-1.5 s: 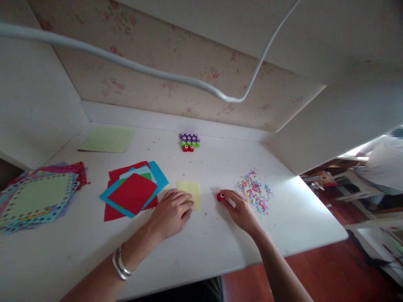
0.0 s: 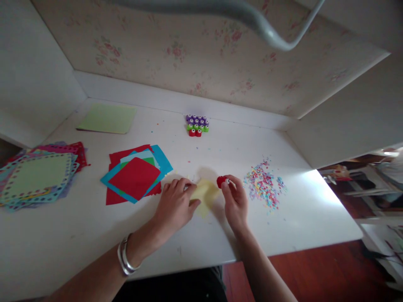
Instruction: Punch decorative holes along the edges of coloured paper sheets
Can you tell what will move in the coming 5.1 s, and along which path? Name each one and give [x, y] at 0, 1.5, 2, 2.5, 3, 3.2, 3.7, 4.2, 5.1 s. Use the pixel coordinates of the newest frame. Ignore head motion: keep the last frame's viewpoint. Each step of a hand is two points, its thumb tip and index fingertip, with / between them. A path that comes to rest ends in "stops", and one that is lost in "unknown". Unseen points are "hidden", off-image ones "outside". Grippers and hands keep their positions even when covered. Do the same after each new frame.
pale yellow paper sheet: [204, 195] [200, 181] [195, 176] [197, 176] [192, 172] stops
small red craft punch: [222, 181] [214, 204] [220, 196] [214, 192] [210, 189] stops
left hand: [197, 201]/[197, 188] [196, 186]/[193, 177] [195, 184]/[190, 180] [196, 184]/[191, 183] [194, 181]/[190, 178] stops
right hand: [224, 184]/[223, 179] [206, 199]/[206, 204] [210, 194]/[212, 197] [209, 199]/[212, 185] [212, 197]/[212, 187] stops

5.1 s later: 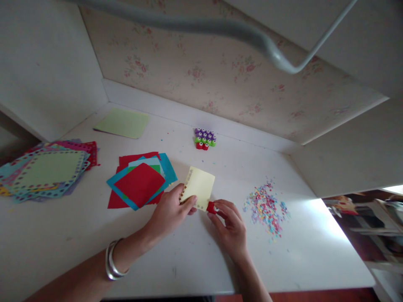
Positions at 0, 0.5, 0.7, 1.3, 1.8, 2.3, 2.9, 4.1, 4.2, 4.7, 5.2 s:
small red craft punch: [212, 207] [212, 207] [212, 208] [209, 208] [210, 207] [204, 211] [200, 212] [201, 212] [201, 213] [208, 224] [254, 193]
left hand: [197, 196]/[194, 193] [197, 196]/[193, 194] [197, 197]/[193, 195] [197, 196]/[193, 194] [198, 197]/[194, 197] [197, 202]/[190, 185] [191, 205]/[195, 199] [192, 207]/[196, 202] [193, 207]/[196, 202] [190, 204]/[194, 199] [192, 202]/[195, 196]
right hand: [212, 214]/[213, 206] [212, 215]/[214, 206] [212, 215]/[213, 207] [212, 214]/[211, 206] [212, 214]/[211, 205] [214, 206]/[210, 202] [205, 205]/[199, 208] [204, 205]/[198, 205] [205, 205]/[198, 206] [209, 228]/[207, 215] [253, 195]/[252, 189]

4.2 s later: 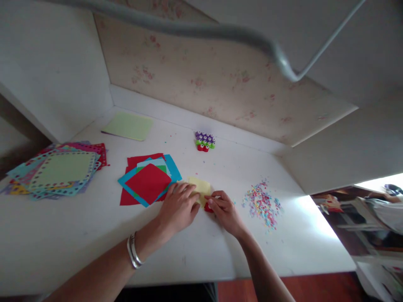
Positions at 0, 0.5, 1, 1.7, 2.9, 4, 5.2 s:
pale yellow paper sheet: [200, 188] [199, 189] [199, 186] [200, 182] [208, 174] [202, 176] [190, 178]
small red craft punch: [208, 206] [215, 216] [251, 190] [256, 187] stops
left hand: [199, 202]/[201, 198] [197, 200]/[200, 195] [198, 198]/[200, 193] [196, 197]/[201, 196] [207, 190]/[203, 197] [206, 190]/[197, 200] [202, 188]/[198, 199]
right hand: [210, 201]/[203, 202] [215, 221]/[212, 210] [251, 191]/[250, 187] [219, 198]/[216, 193] [207, 192]/[206, 187] [205, 195]/[204, 192] [237, 181]/[231, 175]

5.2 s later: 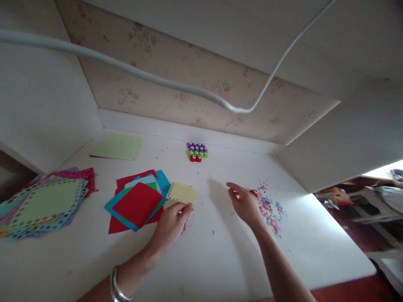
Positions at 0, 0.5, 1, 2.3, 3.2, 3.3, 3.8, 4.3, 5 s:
pale yellow paper sheet: [181, 195] [184, 196] [188, 195] [193, 194] [194, 196] [195, 197] [193, 198] stops
small red craft punch: [199, 159] [199, 160] [210, 197] [210, 201] [206, 206] [204, 207] [199, 210] [196, 212] [196, 213]
left hand: [193, 204]/[192, 215] [196, 211]/[190, 230] [183, 204]/[180, 194] [191, 203]/[188, 200] [191, 207]/[190, 203] [192, 209]/[190, 200] [192, 209]/[190, 197] [192, 214]/[193, 207] [191, 214]/[194, 208]
right hand: [232, 190]/[226, 184] [201, 162]/[197, 160] [212, 200]/[210, 193] [210, 207]/[208, 202] [205, 211]/[203, 205] [204, 212]/[202, 206] [204, 205]/[200, 203] [203, 205]/[199, 208] [201, 206]/[197, 205]

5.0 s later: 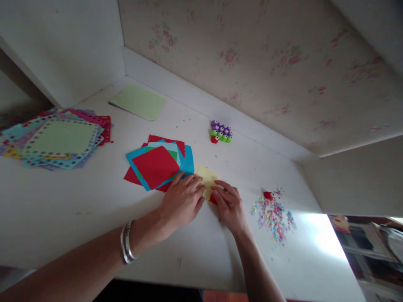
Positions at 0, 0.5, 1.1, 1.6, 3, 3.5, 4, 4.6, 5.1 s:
small red craft punch: [213, 199] [220, 201] [217, 200] [231, 196] [265, 203] stops
small red craft punch: [215, 139] [215, 139] [215, 139] [215, 139] [215, 139] [215, 139] [215, 139] [216, 148] [224, 189]
left hand: [204, 196]/[207, 191] [204, 197]/[208, 192] [208, 200]/[213, 201] [202, 197]/[209, 197] [206, 198]/[213, 194] [207, 198]/[213, 195] [203, 188]/[205, 181] [197, 186]/[204, 170] [208, 181]/[204, 181]
right hand: [216, 192]/[210, 189] [225, 195]/[218, 193] [220, 201]/[215, 190] [232, 198]/[230, 189] [215, 195]/[209, 194] [220, 199]/[214, 198] [254, 193]/[248, 187] [218, 148]/[214, 146] [230, 192]/[229, 187]

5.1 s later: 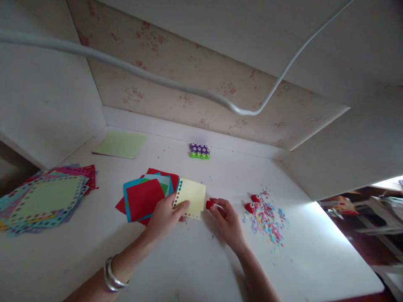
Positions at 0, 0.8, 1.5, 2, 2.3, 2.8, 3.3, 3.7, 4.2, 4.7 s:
small red craft punch: [210, 205] [208, 210] [209, 209] [206, 210] [206, 211] [206, 210] [202, 214] stops
left hand: [190, 201]/[188, 202] [191, 205]/[187, 208] [191, 205]/[189, 206] [190, 204]/[186, 207] [190, 204]/[186, 208] [189, 204]/[185, 208] [191, 207]/[188, 208] [191, 207]/[187, 189] [192, 215]/[193, 210] [192, 216]/[193, 213]
right hand: [213, 206]/[212, 201] [208, 211]/[206, 207] [208, 212]/[207, 206] [207, 212]/[206, 206] [206, 212]/[205, 207] [206, 212]/[205, 207] [203, 216]/[200, 210] [205, 207]/[201, 205] [202, 208]/[196, 208] [200, 209]/[193, 209]

